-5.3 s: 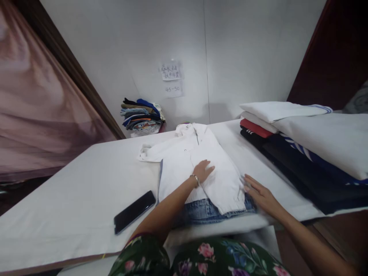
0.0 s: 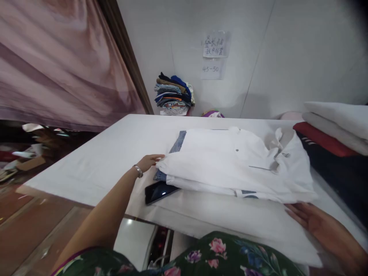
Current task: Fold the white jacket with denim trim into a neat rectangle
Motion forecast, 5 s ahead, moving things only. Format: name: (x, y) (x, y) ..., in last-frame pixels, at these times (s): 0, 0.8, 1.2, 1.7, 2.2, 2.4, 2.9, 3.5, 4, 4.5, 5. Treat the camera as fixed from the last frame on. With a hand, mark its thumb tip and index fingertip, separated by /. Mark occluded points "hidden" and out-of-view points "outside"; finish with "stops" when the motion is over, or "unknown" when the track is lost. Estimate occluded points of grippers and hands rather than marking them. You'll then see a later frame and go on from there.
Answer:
white jacket with denim trim: (233, 163) (234, 163) (228, 162) (227, 165) (226, 164) (226, 164) (227, 166) (225, 164) (226, 164) (220, 165) (225, 161)
left hand: (161, 161)/(165, 158) (174, 161)/(168, 149) (192, 169)/(188, 158) (205, 160)/(201, 152) stops
right hand: (301, 200)/(290, 197) (247, 183)/(245, 171) (257, 184)/(256, 172) (265, 141)/(262, 139) unknown

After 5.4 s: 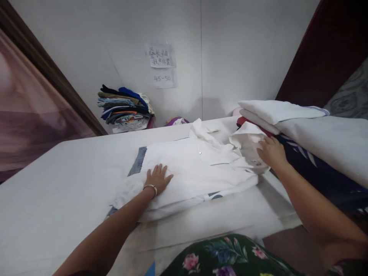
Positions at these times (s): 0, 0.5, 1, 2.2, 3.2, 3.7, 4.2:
right hand: (258, 147)/(257, 142) (217, 142)/(217, 142) (218, 142)/(219, 139) (212, 152)/(213, 147) (201, 133)/(207, 132) (205, 131)/(202, 134) (218, 134)/(215, 128)

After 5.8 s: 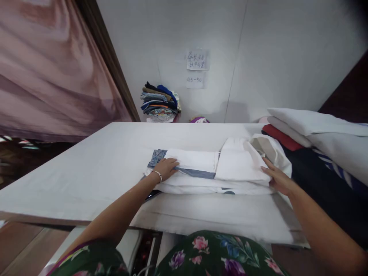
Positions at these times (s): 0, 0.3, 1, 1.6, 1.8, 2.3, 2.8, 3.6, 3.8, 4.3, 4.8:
white jacket with denim trim: (216, 170) (214, 170) (211, 169) (213, 169) (214, 170) (214, 170) (217, 166) (210, 170) (209, 170) (208, 170) (207, 172)
left hand: (176, 170)/(180, 165) (178, 163)/(179, 160) (206, 165)/(206, 159) (210, 166)/(209, 161) (214, 150)/(216, 158) (223, 161)/(227, 170) (173, 136)/(173, 125) (156, 156)/(156, 150) (157, 157)/(156, 153) (184, 153)/(182, 147) (185, 156)/(182, 150)
right hand: (260, 170)/(261, 158) (262, 154)/(263, 139) (250, 133)/(249, 131) (263, 155)/(259, 148) (264, 156)/(260, 150) (253, 184)/(250, 190) (241, 158)/(231, 149) (247, 155)/(245, 151) (249, 153)/(246, 152) (253, 153)/(253, 151) (269, 153)/(272, 155)

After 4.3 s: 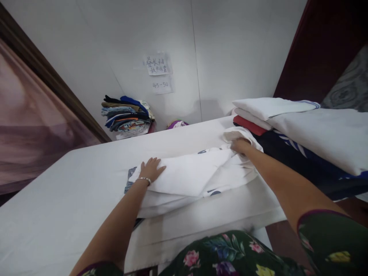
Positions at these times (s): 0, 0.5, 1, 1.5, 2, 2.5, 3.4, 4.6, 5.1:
white jacket with denim trim: (193, 176) (193, 178) (191, 176) (190, 176) (190, 177) (191, 175) (194, 175) (202, 164) (200, 164)
left hand: (163, 167)/(160, 160) (165, 169)/(161, 163) (174, 164)/(171, 157) (201, 183)/(202, 170) (220, 177)/(218, 165) (231, 165)/(227, 154) (172, 164)/(167, 158) (138, 176)/(135, 173) (148, 187)/(137, 183)
right hand: (230, 147)/(230, 145) (243, 143)/(246, 144) (243, 142)/(242, 130) (287, 112)/(289, 102) (299, 126)/(303, 114) (296, 139)/(303, 129) (252, 166)/(254, 152) unknown

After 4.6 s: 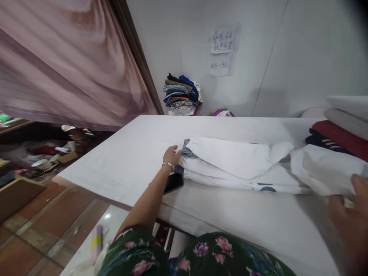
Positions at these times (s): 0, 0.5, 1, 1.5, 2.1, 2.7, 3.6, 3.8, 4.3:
white jacket with denim trim: (244, 164) (244, 163) (235, 167) (234, 168) (229, 166) (230, 167) (231, 166) (232, 167) (234, 168)
left hand: (181, 150)/(178, 147) (186, 163)/(178, 155) (177, 158)/(175, 149) (198, 144)/(200, 140) (207, 143)/(206, 141) (214, 155)/(213, 147) (214, 156)/(212, 148) unknown

